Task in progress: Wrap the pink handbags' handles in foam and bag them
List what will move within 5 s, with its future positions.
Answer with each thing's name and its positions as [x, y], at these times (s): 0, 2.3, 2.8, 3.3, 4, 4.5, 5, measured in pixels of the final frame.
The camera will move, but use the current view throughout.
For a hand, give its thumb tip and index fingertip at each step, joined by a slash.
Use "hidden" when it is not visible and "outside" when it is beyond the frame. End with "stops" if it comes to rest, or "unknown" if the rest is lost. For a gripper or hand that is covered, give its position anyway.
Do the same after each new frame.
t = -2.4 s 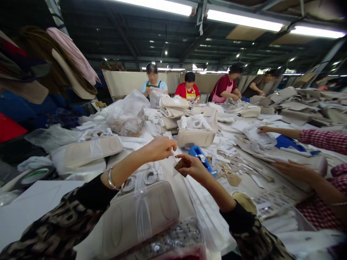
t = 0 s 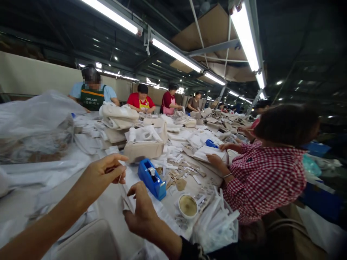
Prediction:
small brown tag: [127, 204] hidden hidden [46, 207] [53, 207] [52, 209] [58, 204]

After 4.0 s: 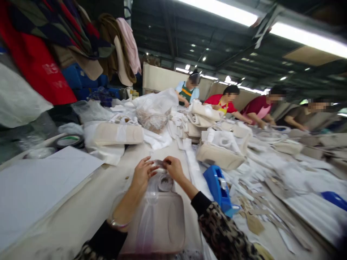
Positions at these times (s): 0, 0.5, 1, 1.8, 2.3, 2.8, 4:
pink handbag with foam-wrapped handles: [160, 220] [160, 220] [160, 220] [160, 220] [160, 220] [158, 218] [165, 199]
small brown tag: [160, 164] [158, 164] [162, 164] [170, 162] [172, 159] hidden hidden
right hand: [163, 165]/[161, 164] [160, 166]/[157, 162] [162, 174]/[159, 166] [169, 161]/[167, 165] [170, 159]/[169, 161] [177, 163]/[177, 163] [176, 193]/[175, 192]

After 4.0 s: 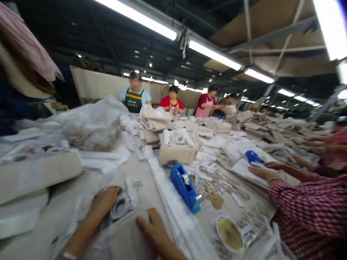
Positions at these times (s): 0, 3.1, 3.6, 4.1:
short white foam sheet: hidden [125, 133] [127, 140] [134, 140]
left hand: [117, 190]/[120, 195] [142, 142]/[143, 147] unknown

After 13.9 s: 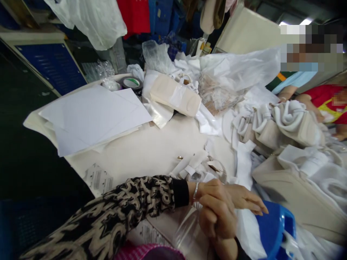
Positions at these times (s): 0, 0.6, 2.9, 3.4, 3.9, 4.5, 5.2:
pink handbag with foam-wrapped handles: [176, 220] [182, 218] [198, 174] [196, 184] [194, 196] [190, 228] [190, 228]
long white foam strip: hidden hidden [227, 128] [231, 113] [207, 120] [149, 195] [158, 193]
left hand: [263, 208]/[270, 216] [148, 163]/[154, 161] unknown
right hand: [194, 193]/[188, 192] [164, 183]/[163, 175] unknown

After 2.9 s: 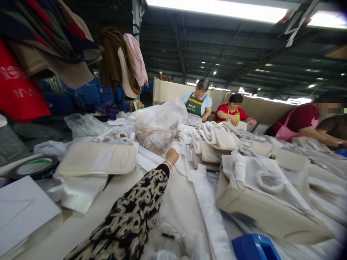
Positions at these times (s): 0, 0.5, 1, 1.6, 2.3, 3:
pink handbag with foam-wrapped handles: [171, 249] outside outside outside outside outside
long white foam strip: [178, 163] [174, 149] [140, 174] outside outside outside

